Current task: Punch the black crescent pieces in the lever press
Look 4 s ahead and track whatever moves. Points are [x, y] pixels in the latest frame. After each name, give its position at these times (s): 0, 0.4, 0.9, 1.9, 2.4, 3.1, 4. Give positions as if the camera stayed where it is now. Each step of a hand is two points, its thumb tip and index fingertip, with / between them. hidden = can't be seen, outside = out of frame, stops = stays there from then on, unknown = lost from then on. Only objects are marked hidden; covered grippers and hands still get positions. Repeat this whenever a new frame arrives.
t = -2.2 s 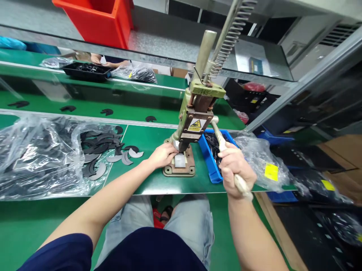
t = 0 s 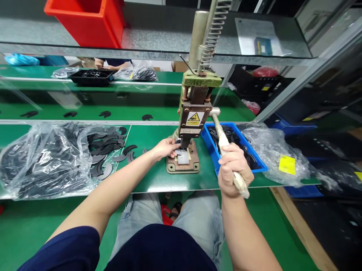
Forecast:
cream-wrapped press lever: [228, 153] [228, 152] [227, 152] [227, 151] [227, 151] [227, 150] [283, 97]
black crescent piece: [178, 151] [178, 152] [181, 147] [181, 147] [181, 147] [181, 147] [183, 166]
grey crescent piece: [145, 151] [145, 151] [145, 151] [162, 154] [173, 148] [174, 149] [162, 168]
left hand: [183, 144]/[175, 147] [183, 147]/[177, 148] [171, 156]/[173, 154] [166, 150]/[161, 153] [178, 146]/[173, 148] [179, 146]/[174, 148] [176, 162]/[167, 167]
right hand: [222, 166]/[223, 170] [225, 165]/[223, 171] [222, 165]/[224, 169] [223, 165]/[223, 170] [223, 165]/[223, 170] [229, 161]/[228, 168] [173, 167]/[176, 169]

